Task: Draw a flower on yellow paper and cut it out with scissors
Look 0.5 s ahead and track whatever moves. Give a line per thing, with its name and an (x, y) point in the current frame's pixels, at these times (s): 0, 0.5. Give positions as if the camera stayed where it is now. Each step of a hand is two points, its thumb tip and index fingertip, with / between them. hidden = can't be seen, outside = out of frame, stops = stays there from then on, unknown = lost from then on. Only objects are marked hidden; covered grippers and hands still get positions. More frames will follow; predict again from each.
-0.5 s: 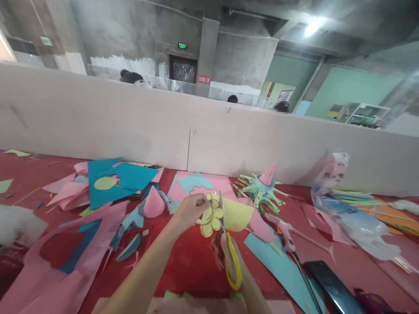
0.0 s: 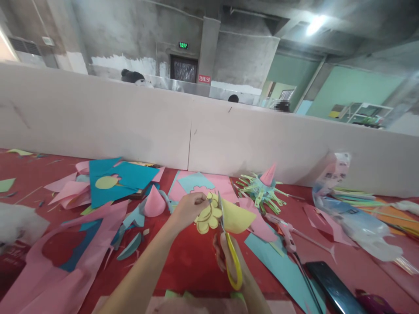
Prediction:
right hand: (219, 231)/(213, 241) (218, 234)/(214, 230)

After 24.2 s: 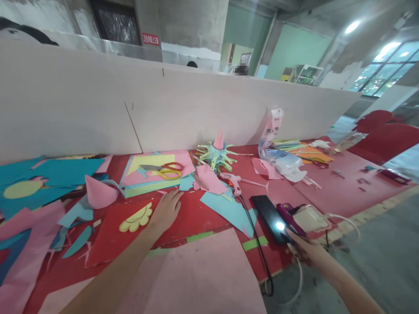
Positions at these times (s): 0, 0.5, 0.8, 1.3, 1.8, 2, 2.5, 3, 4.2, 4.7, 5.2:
yellow paper flower: (137, 219) (137, 219) (137, 219) (137, 219) (137, 219) (138, 218) (147, 201) (161, 193) (158, 191) (154, 194) (153, 191)
left hand: (178, 202)/(183, 193) (178, 202)/(183, 194) (178, 201)/(182, 192) (138, 203)/(139, 200) (128, 221)/(130, 211) (129, 221)/(130, 217) (141, 207)/(141, 208) (161, 200)/(162, 203) (161, 201)/(162, 200) (157, 201)/(158, 199) (153, 195)/(156, 198)

